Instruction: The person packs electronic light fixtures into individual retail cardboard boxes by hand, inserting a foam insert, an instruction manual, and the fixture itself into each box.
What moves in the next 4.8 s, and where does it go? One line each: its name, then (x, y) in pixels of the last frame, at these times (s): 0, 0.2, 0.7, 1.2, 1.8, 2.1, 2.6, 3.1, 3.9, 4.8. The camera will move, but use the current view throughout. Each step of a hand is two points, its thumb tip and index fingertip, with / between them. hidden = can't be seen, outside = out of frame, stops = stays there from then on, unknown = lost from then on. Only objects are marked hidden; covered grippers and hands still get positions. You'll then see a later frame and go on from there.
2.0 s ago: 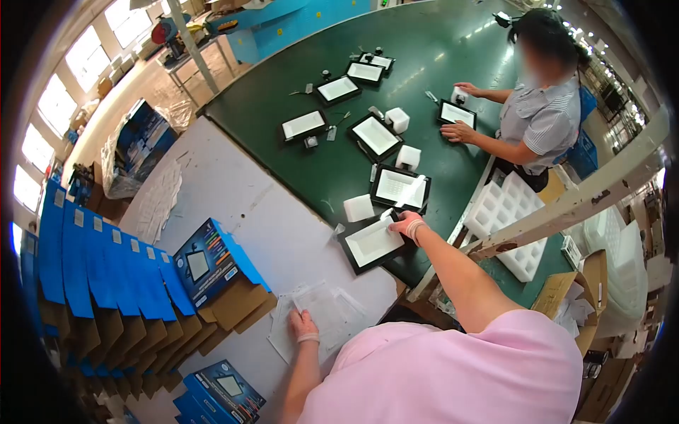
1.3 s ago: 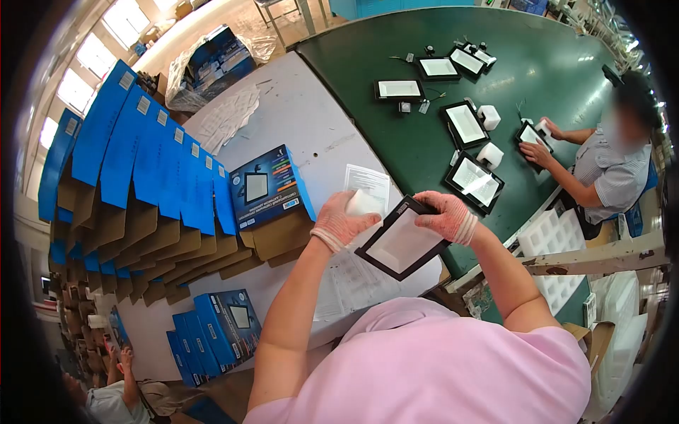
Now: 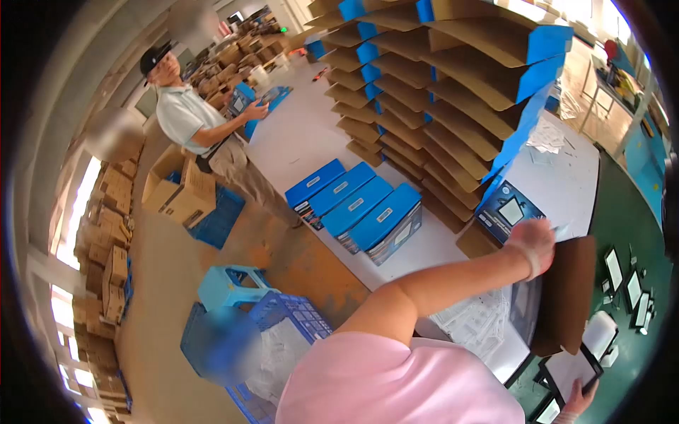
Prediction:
black floodlight with foam cap: (571, 369) (584, 355) (576, 328) (545, 320) (522, 338) (523, 342) (517, 330) (514, 320) hidden hidden
blue retail box: (546, 297) (511, 305) (506, 309) (494, 322) (500, 341) (504, 340) (527, 325) (524, 329) (520, 320) (527, 320)
white instruction manual: (558, 230) (500, 255) (495, 256) (509, 257) (513, 283) (512, 284) (516, 280) (519, 282) (506, 291) (508, 292)
left hand: (541, 253)/(537, 251) (492, 275)/(485, 275) (488, 277)/(486, 274) (506, 273)/(507, 269) (496, 312)/(505, 297) (494, 326)/(509, 298) (494, 319)/(508, 294) (505, 326)/(512, 299) (489, 342)/(503, 299) (492, 340)/(504, 302)
right hand: (579, 378)/(599, 369) (591, 383)/(610, 363) (591, 361)/(613, 331) (557, 333)/(565, 302) (525, 349)/(539, 330) (522, 349)/(536, 327) (526, 346)/(535, 337) (516, 334)/(525, 318) (503, 324)/(513, 308) (498, 329)/(510, 309)

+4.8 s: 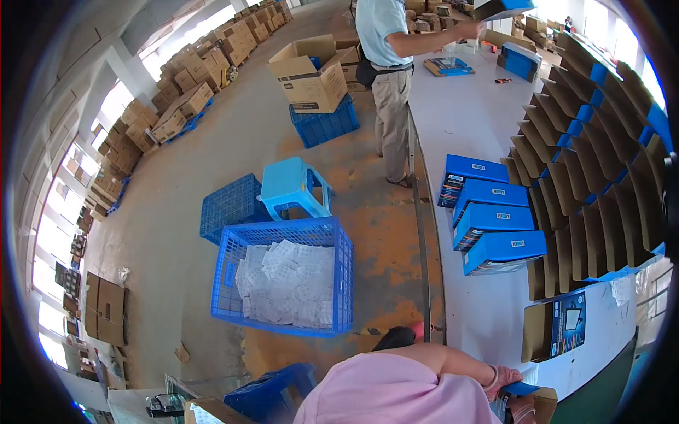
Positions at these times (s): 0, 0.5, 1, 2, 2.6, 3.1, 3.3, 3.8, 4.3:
blue retail box: (527, 405) (526, 405) (521, 392) (523, 409) (507, 382) (494, 383) (498, 383) (509, 392) (512, 392)
white instruction manual: (528, 374) (526, 373) (537, 382) (565, 405) (536, 384) hidden hidden hidden hidden
left hand: (487, 402)/(518, 380) (486, 401)/(514, 380) (498, 384)/(523, 361) (541, 398)/(559, 377) (507, 403)/(529, 392) (522, 364)/(527, 352) (529, 368)/(537, 364) (523, 377)/(539, 376) (512, 388)/(532, 387)
right hand: (507, 396)/(522, 388) (503, 397)/(519, 387) (501, 405)/(525, 389) (551, 410)/(555, 406) (543, 403)/(545, 401) (526, 414)/(532, 408) (529, 412)/(539, 407) (524, 418)/(544, 404) (514, 421)/(538, 403)

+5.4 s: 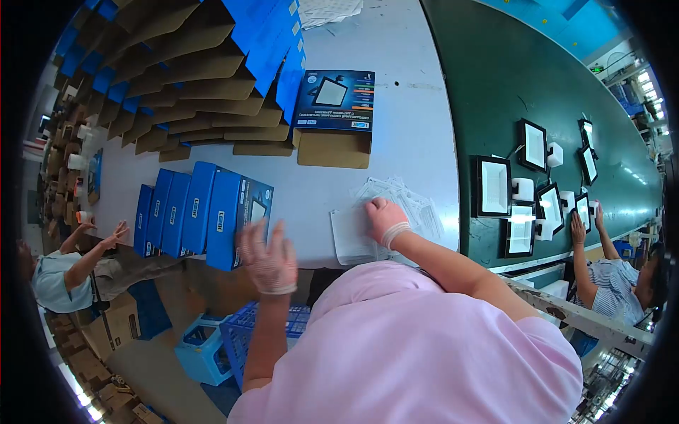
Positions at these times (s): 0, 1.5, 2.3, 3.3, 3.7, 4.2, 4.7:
black floodlight with foam cap: (492, 187) (510, 162) (450, 193) (472, 155) (380, 160) (376, 178) (381, 193)
blue retail box: (335, 103) (335, 103) (336, 99) (384, 177) (392, 184) stops
white instruction manual: (355, 231) (343, 159) (401, 102) (333, 117) (344, 120) (347, 136) (345, 137)
left hand: (283, 242)/(276, 224) (341, 181)/(342, 167) (380, 127)/(388, 111) (335, 146)/(335, 137) (326, 141)/(338, 132) (343, 172)/(344, 157) (346, 186)/(343, 156)
right hand: (372, 229)/(371, 211) (507, 175)/(517, 177) (449, 211)/(462, 198) (491, 188)/(498, 139) (429, 162)/(424, 131) (417, 194)/(423, 174) (408, 208)/(406, 185)

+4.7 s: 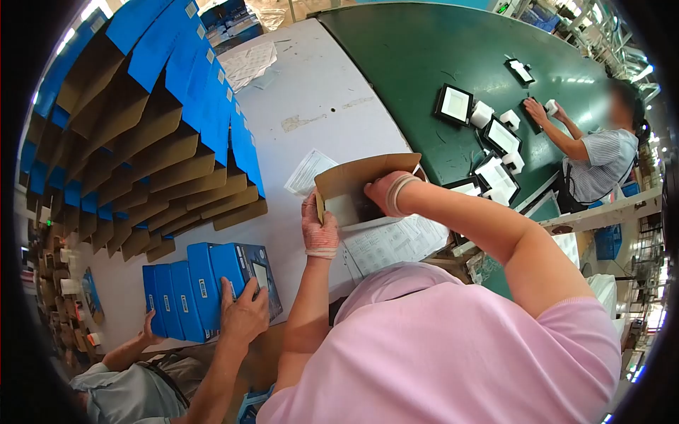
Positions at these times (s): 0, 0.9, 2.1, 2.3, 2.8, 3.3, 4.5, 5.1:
black floodlight with foam cap: (361, 207) (380, 203) hidden hidden hidden hidden hidden hidden
black floodlight with foam cap: (463, 192) (463, 192) (463, 192) (463, 192) (463, 192) (463, 192) (466, 207) (442, 203)
blue retail box: (366, 194) (366, 192) (371, 208) (372, 208) (377, 205) (246, 259) (220, 283) (220, 283)
white instruction manual: (310, 174) (368, 182) hidden hidden hidden hidden hidden hidden
white instruction manual: hidden hidden hidden hidden hidden (367, 244) (366, 213) (349, 128)
left hand: (328, 215)/(315, 191) (380, 231)/(373, 205) (344, 217)/(341, 207) (359, 232)/(358, 210) (371, 235)/(373, 202) (250, 281)/(222, 268) (355, 217)/(354, 212) (369, 151)/(370, 148)
right hand: (389, 210)/(378, 193) (402, 185)/(397, 174) (406, 211)/(393, 183) (407, 210)/(393, 185) (408, 219)/(390, 195) (383, 253)/(381, 227) (474, 223)/(475, 231) (459, 189)/(468, 174)

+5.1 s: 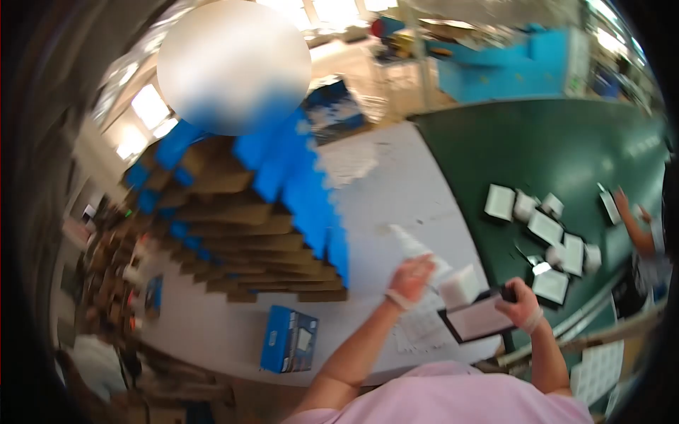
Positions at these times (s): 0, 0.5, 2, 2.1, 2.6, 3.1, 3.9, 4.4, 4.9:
black floodlight with foam cap: (477, 317) (431, 333) (540, 271) (531, 268) (429, 282) (425, 288) hidden hidden (436, 310)
blue retail box: (244, 154) (244, 154) (423, 282) (424, 285) (430, 293) (428, 295) (433, 303) (451, 289) (448, 295)
white instruction manual: (416, 249) (377, 244) (392, 246) (390, 253) (385, 246) (397, 260) (448, 284) (433, 292) hidden
left hand: (428, 270)/(431, 266) (404, 271)/(396, 253) (391, 272)/(385, 275) (391, 280)/(386, 282) (389, 275)/(391, 267) (404, 296)/(400, 285) (429, 315)/(434, 298) (444, 329)/(443, 303) (398, 299)/(395, 288)
right hand: (496, 306)/(507, 293) (450, 310)/(460, 292) (547, 278)/(555, 255) (542, 279)/(550, 251) (463, 281)/(460, 262) (462, 300)/(458, 287) (448, 306)/(445, 273) (468, 290)/(467, 279) (483, 297)/(484, 280)

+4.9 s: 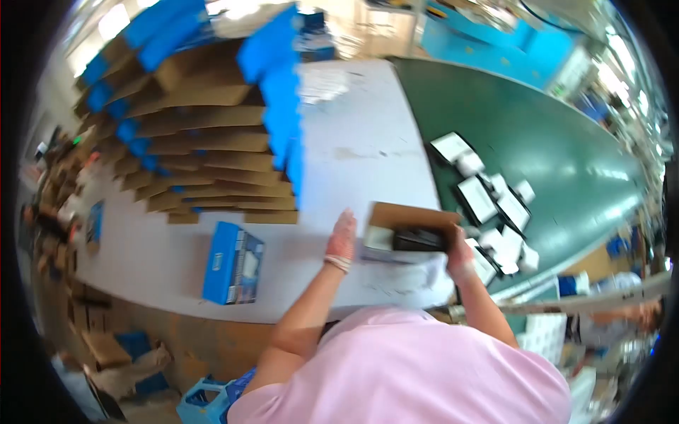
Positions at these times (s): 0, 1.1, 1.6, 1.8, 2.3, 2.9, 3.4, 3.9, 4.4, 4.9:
blue retail box: (410, 233) (399, 240) (398, 239) (407, 239) (262, 259) (257, 267) stops
white instruction manual: hidden hidden hidden hidden (385, 261) (353, 251) (396, 256) (415, 253) (409, 252) (413, 256)
left hand: (363, 227)/(359, 215) (381, 261)/(384, 242) (387, 270)/(392, 245) (393, 260)/(392, 235) (271, 281)/(251, 262) (355, 267)/(348, 253) (364, 252)/(363, 236) (394, 242)/(396, 238) (382, 264)/(388, 261) (386, 265)/(387, 262)
right hand: (449, 241)/(453, 223) (431, 246)/(424, 226) (427, 253)/(420, 232) (426, 254)/(419, 231) (391, 272)/(394, 257) (371, 257)/(374, 253) (419, 250)/(420, 247) (441, 250)/(437, 255) (437, 249)/(433, 251) (440, 252)/(438, 258)

